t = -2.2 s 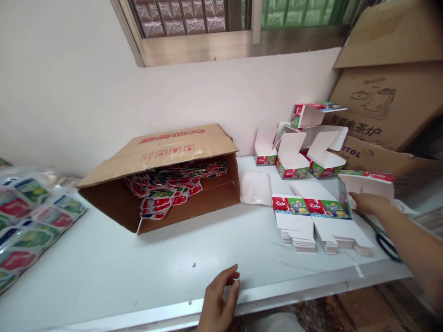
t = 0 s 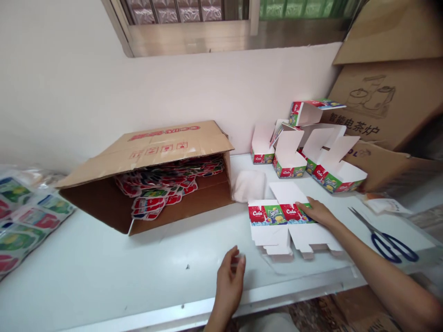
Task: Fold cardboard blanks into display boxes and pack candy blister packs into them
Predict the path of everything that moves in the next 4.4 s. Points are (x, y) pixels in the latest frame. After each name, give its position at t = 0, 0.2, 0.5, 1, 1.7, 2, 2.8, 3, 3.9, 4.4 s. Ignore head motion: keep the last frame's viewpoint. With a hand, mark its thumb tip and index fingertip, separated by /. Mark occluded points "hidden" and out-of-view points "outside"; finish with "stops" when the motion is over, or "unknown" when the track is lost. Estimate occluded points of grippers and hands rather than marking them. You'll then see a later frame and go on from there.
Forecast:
red and green display box: (287, 218) (283, 220) (282, 222) (267, 226) (199, 270) (200, 256) (215, 251) (213, 248) (216, 242) (214, 242)
left hand: (244, 258)/(241, 250) (251, 238)/(247, 245) (251, 238)/(248, 247) (223, 244)/(227, 251) (187, 313)/(198, 288) (150, 298)/(160, 273) outside/(193, 317) (197, 280)/(199, 256) (207, 277)/(214, 255) (207, 282)/(213, 261)

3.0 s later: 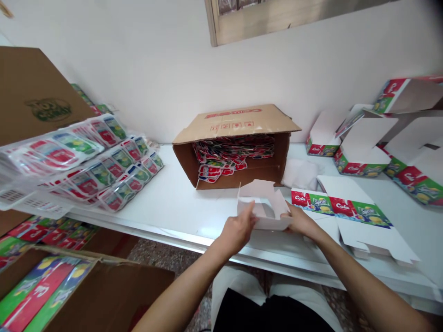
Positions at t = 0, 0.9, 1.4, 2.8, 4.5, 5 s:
red and green display box: (263, 207) (264, 203) (260, 204) (264, 214) (259, 231) (342, 162)
left hand: (253, 221)/(255, 206) (257, 225)/(264, 213) (256, 229)/(263, 216) (252, 206)/(246, 195) (256, 243)/(237, 215) (265, 237)/(257, 211)
right hand: (282, 215)/(275, 205) (286, 196)/(280, 194) (270, 198)/(277, 189) (278, 183)/(273, 186) (265, 202)/(261, 207) (370, 185)/(366, 185)

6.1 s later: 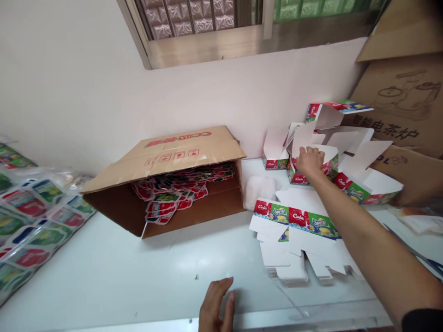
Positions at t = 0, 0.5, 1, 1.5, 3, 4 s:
red and green display box: (316, 162) (311, 171) stops
left hand: (231, 296)/(234, 282) (237, 274)/(240, 264) (241, 309)/(243, 297) (234, 311)/(240, 292) (241, 305)/(249, 312) (223, 308)/outside
right hand: (299, 157)/(301, 151) (269, 238)/(267, 211) (253, 281)/(249, 237) (240, 288)/(240, 243) (246, 292)/(240, 261) (256, 285)/(249, 268)

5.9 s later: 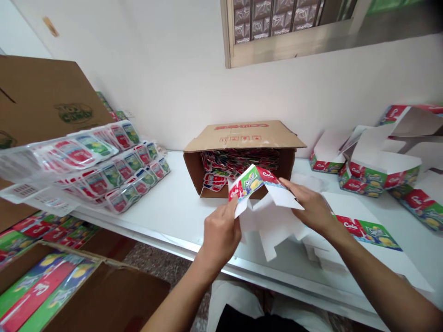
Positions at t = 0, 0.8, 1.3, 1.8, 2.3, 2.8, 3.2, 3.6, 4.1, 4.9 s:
red and green display box: (267, 201) (261, 221) (268, 213) (269, 213) (269, 216) (269, 219) (268, 223) (273, 227) (269, 232) (269, 232)
left hand: (236, 215)/(244, 205) (261, 242)/(255, 222) (266, 222)/(264, 218) (273, 239)/(269, 223) (276, 241)/(270, 227) (254, 223)/(247, 212) (256, 214)/(250, 207) (261, 217)/(251, 204) (267, 242)/(247, 216) (268, 248)/(250, 220)
right hand: (290, 200)/(279, 177) (279, 230)/(274, 230) (286, 218)/(280, 220) (295, 209)/(285, 204) (278, 211)/(284, 203) (278, 215)/(284, 206) (278, 220)/(285, 211) (292, 198)/(287, 200) (273, 223)/(270, 209) (273, 223)/(272, 208)

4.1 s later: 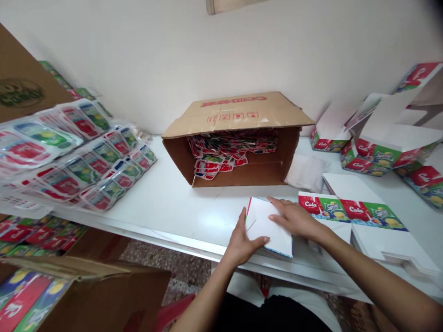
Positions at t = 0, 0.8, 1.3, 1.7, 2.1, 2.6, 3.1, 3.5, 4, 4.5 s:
red and green display box: (269, 227) (269, 227) (269, 230) (270, 235) (288, 231) (439, 184) (409, 181) stops
red and green display box: (353, 216) (353, 216) (353, 216) (353, 216) (353, 216) (353, 216) (353, 216) (338, 218) (291, 217) (273, 212)
left hand: (267, 239)/(243, 208) (267, 244)/(246, 212) (265, 245)/(244, 215) (263, 248)/(246, 219) (267, 256)/(252, 221) (259, 237)/(256, 223) (262, 238)/(259, 227) (303, 224)/(291, 225) (265, 208)/(263, 205) (267, 233)/(276, 233)
right hand: (272, 215)/(269, 199) (271, 214)/(270, 197) (269, 214)/(269, 199) (276, 208)/(271, 204) (313, 230)/(299, 220) (440, 202)/(432, 196) (371, 189)/(382, 185) (346, 221)/(358, 210) (294, 249)/(289, 208) (275, 217)/(264, 203)

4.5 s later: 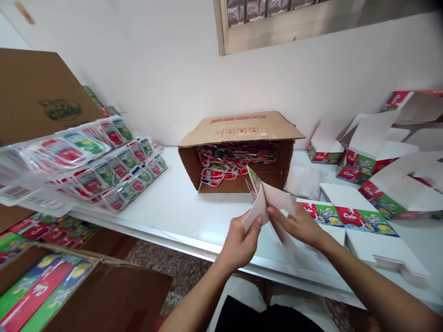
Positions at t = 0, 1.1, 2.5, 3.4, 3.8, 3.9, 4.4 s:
red and green display box: (269, 205) (265, 212) (270, 213) (274, 222) (271, 231) stops
left hand: (263, 219)/(270, 222) (260, 216)/(258, 209) (270, 234)/(267, 223) (259, 212)/(253, 198) (262, 234)/(248, 213) (264, 237)/(250, 214) (269, 245)/(250, 215)
right hand: (271, 210)/(263, 201) (283, 218)/(286, 232) (280, 210)/(288, 203) (286, 197)/(280, 197) (274, 224)/(271, 205) stops

